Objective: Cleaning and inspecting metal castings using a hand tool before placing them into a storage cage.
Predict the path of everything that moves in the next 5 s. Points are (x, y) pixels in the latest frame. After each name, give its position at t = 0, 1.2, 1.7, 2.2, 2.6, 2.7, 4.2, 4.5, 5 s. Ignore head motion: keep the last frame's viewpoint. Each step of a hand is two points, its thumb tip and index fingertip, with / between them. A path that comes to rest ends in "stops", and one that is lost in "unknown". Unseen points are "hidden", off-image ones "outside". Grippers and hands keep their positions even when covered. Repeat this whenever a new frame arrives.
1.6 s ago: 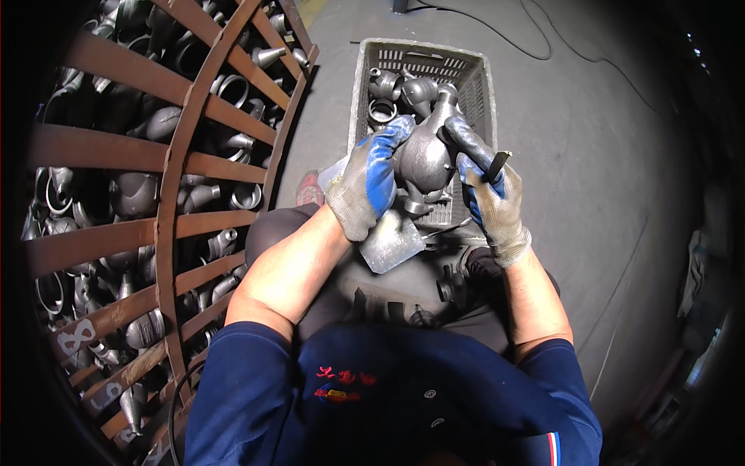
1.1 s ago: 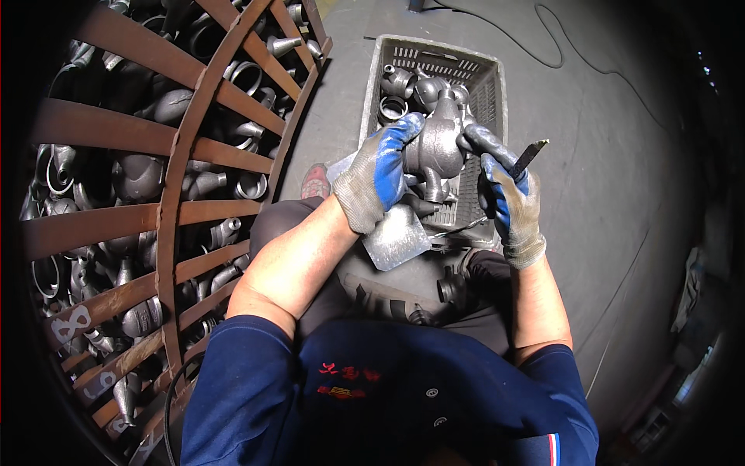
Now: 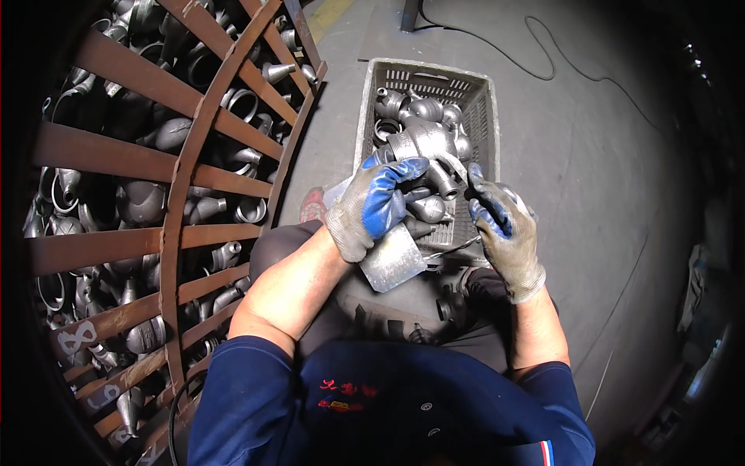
bulb-shaped grey metal casting: (424, 149) (432, 156) (429, 160) (427, 155) (424, 156) (424, 156) (426, 165) stops
left hand: (421, 160)/(439, 153) (429, 182)/(441, 158) (425, 188)/(443, 174) (417, 164)/(433, 153) (409, 165)/(433, 168) (414, 172)/(433, 171) (427, 177)/(438, 185) (423, 174)/(439, 177) (415, 176)/(431, 168)
right hand: (478, 204)/(478, 182) (477, 212)/(470, 192) (478, 197)/(475, 170) (475, 213)/(473, 192) (474, 214)/(470, 196) (475, 214)/(470, 193) (487, 210)/(481, 188) (487, 220)/(477, 193) (482, 219)/(478, 197)

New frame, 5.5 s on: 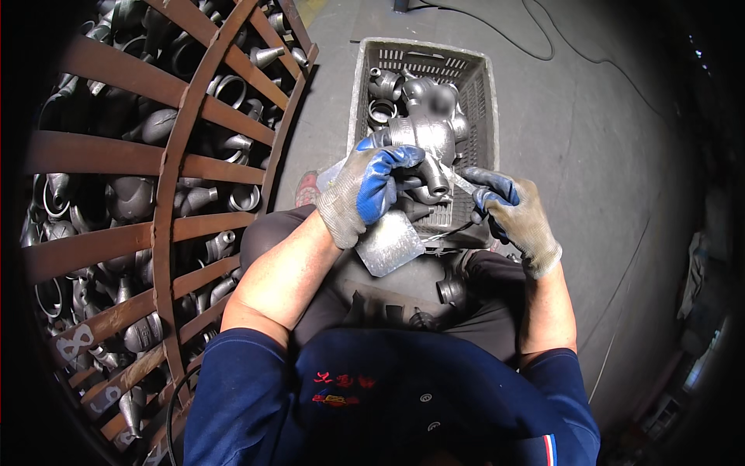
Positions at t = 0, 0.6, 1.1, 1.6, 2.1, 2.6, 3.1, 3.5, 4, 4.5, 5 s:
bulb-shaped grey metal casting: (424, 142) (425, 141) (425, 138) (431, 140) (436, 147) (437, 155) (437, 155) (436, 154) (438, 148) (444, 154) (437, 147)
narrow pointed scraper knife: (469, 189) (466, 171) (466, 178) (471, 173) (466, 136) (468, 143) (475, 143) (470, 142) (502, 148) (505, 143) (487, 143)
left hand: (418, 168)/(431, 159) (412, 144)/(434, 155) (419, 154)/(433, 156) (429, 160)/(439, 147) (430, 176)/(443, 161) (430, 179)/(444, 169) (438, 179)/(451, 169) (427, 191)/(440, 180) (422, 187)/(437, 177) (441, 183)/(454, 167) (422, 188)/(438, 178)
right hand: (482, 194)/(472, 178) (486, 203)/(480, 177) (484, 201)/(475, 173) (477, 181)/(476, 160) (447, 165)/(468, 127) (460, 180)/(468, 134) (450, 166)/(467, 134) (461, 178)/(469, 136) (472, 167)/(489, 133) (472, 147)/(490, 119) (467, 177)/(487, 125)

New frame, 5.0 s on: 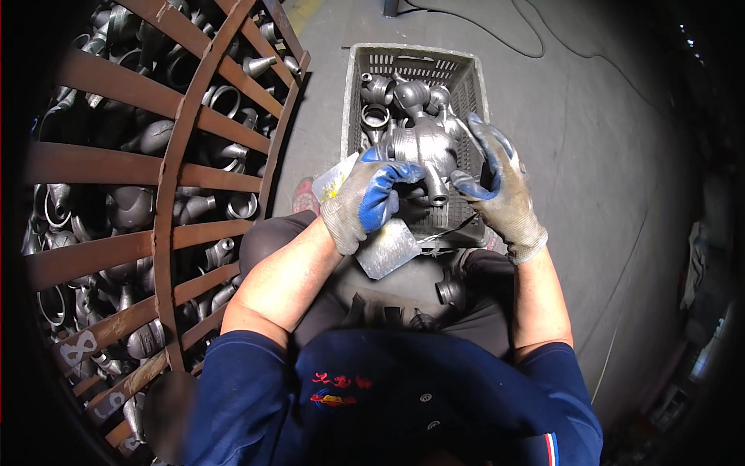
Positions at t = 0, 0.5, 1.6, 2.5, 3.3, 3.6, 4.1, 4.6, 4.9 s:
bulb-shaped grey metal casting: (425, 148) (428, 151) (444, 170) (427, 146) (438, 147) (440, 150) (431, 148) (424, 145) (431, 149)
narrow pointed scraper knife: (475, 141) (466, 136) (492, 136) (489, 151) (499, 132) (493, 145) (515, 131) (503, 152) (483, 166)
left hand: (412, 188)/(428, 178) (396, 195)/(421, 181) (422, 206)/(443, 197) (413, 195)/(423, 178) (432, 183)/(441, 160) (436, 186)/(441, 165) (415, 173)/(428, 158) (396, 122)/(428, 122) (419, 147)/(444, 136)
right hand: (457, 175)/(474, 123) (446, 180)/(465, 125) (484, 138)/(492, 101) (477, 164)/(493, 120) (488, 153)/(486, 133) (470, 156)/(485, 125) (490, 144)/(482, 125) (472, 166)/(478, 136) (446, 175)/(459, 136)

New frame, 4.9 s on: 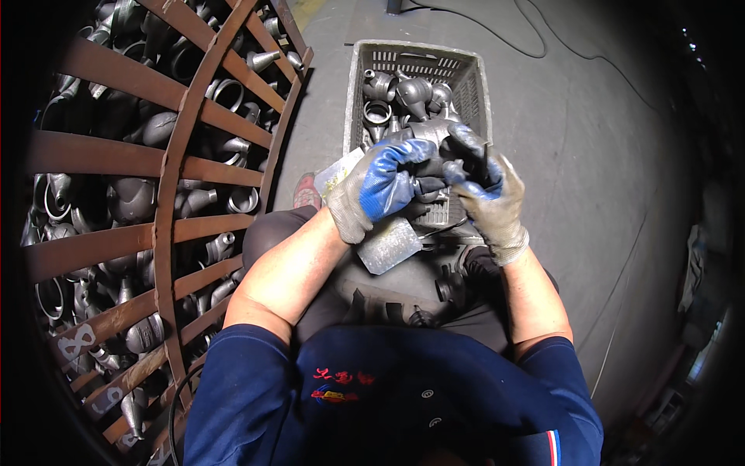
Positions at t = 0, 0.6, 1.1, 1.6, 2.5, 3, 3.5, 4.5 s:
bulb-shaped grey metal casting: (435, 146) (465, 221) (454, 152) (452, 153) (461, 163) (435, 144) (445, 135) (449, 143)
narrow pointed scraper knife: (487, 163) (558, 161) (554, 158) (505, 155) (515, 144) (531, 158) (492, 166) (521, 167)
left hand: (424, 143)/(448, 133) (460, 155)/(485, 169) (464, 167)/(451, 107) (452, 156)/(444, 113) (462, 180)/(447, 118) (407, 115)/(437, 112) (439, 138)/(432, 122) (417, 111)/(429, 120)
right hand: (450, 171)/(463, 133) (516, 207)/(511, 184) (520, 158)/(508, 151) (464, 176)/(463, 167) (488, 170)/(477, 162) (497, 160)/(483, 155) (453, 173)/(469, 143) (477, 177)/(482, 152)

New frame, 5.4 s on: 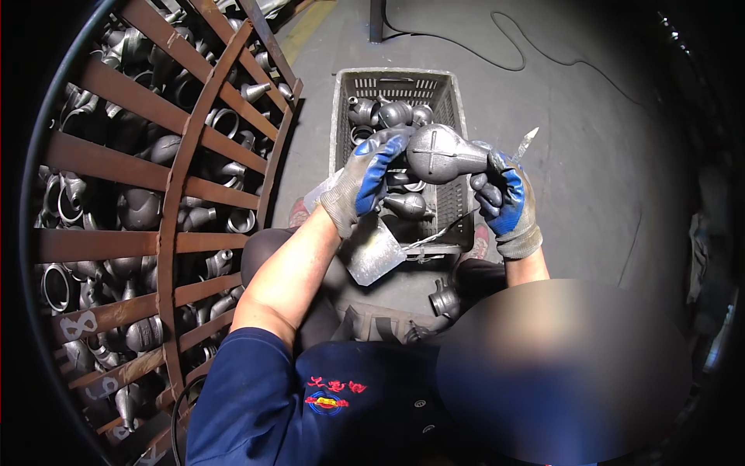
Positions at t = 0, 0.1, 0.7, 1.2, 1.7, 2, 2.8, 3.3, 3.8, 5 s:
bulb-shaped grey metal casting: (440, 154) (443, 154) (36, 167) hidden hidden hidden hidden hidden hidden hidden
narrow pointed scraper knife: (521, 149) (523, 151) (428, 200) (393, 212) (408, 230) (389, 237) (420, 258) (317, 303) (314, 290) (316, 280)
rectangular metal plate with yellow paste: (354, 230) (354, 230) (354, 230) (354, 230) (354, 230) (351, 225) (313, 221) (261, 263) (267, 254) (270, 255)
left hand: (410, 144)/(420, 130) (407, 141)/(418, 135) (53, 169)/(58, 131) unknown
right hand: (499, 158)/(477, 150) (499, 160)/(480, 151) (425, 205)/(416, 195) (388, 220)/(391, 206) (412, 238)/(400, 224) (403, 237)/(390, 232) (423, 277)/(415, 255) (336, 312)/(324, 300) (331, 304)/(322, 292) (320, 293)/(314, 280)

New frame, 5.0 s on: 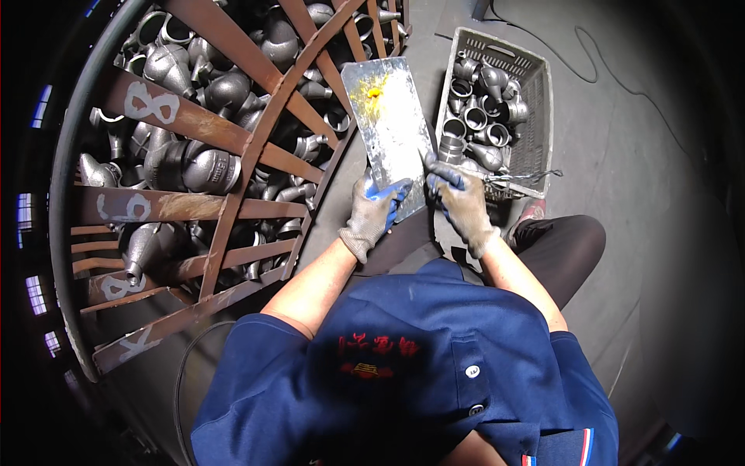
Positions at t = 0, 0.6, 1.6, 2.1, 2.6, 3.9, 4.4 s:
narrow pointed scraper knife: (427, 170) (427, 186) (538, 197) (545, 204) (547, 215) (538, 215) (528, 211)
left hand: (399, 186)/(400, 171) (397, 185)/(395, 166) (376, 187)/(372, 168) stops
right hand: (428, 182)/(424, 171) (426, 201)/(421, 189) (538, 208)/(541, 204) (544, 212)/(540, 210) (549, 216)/(545, 216) (535, 221)/(533, 212) (519, 214)/(522, 199)

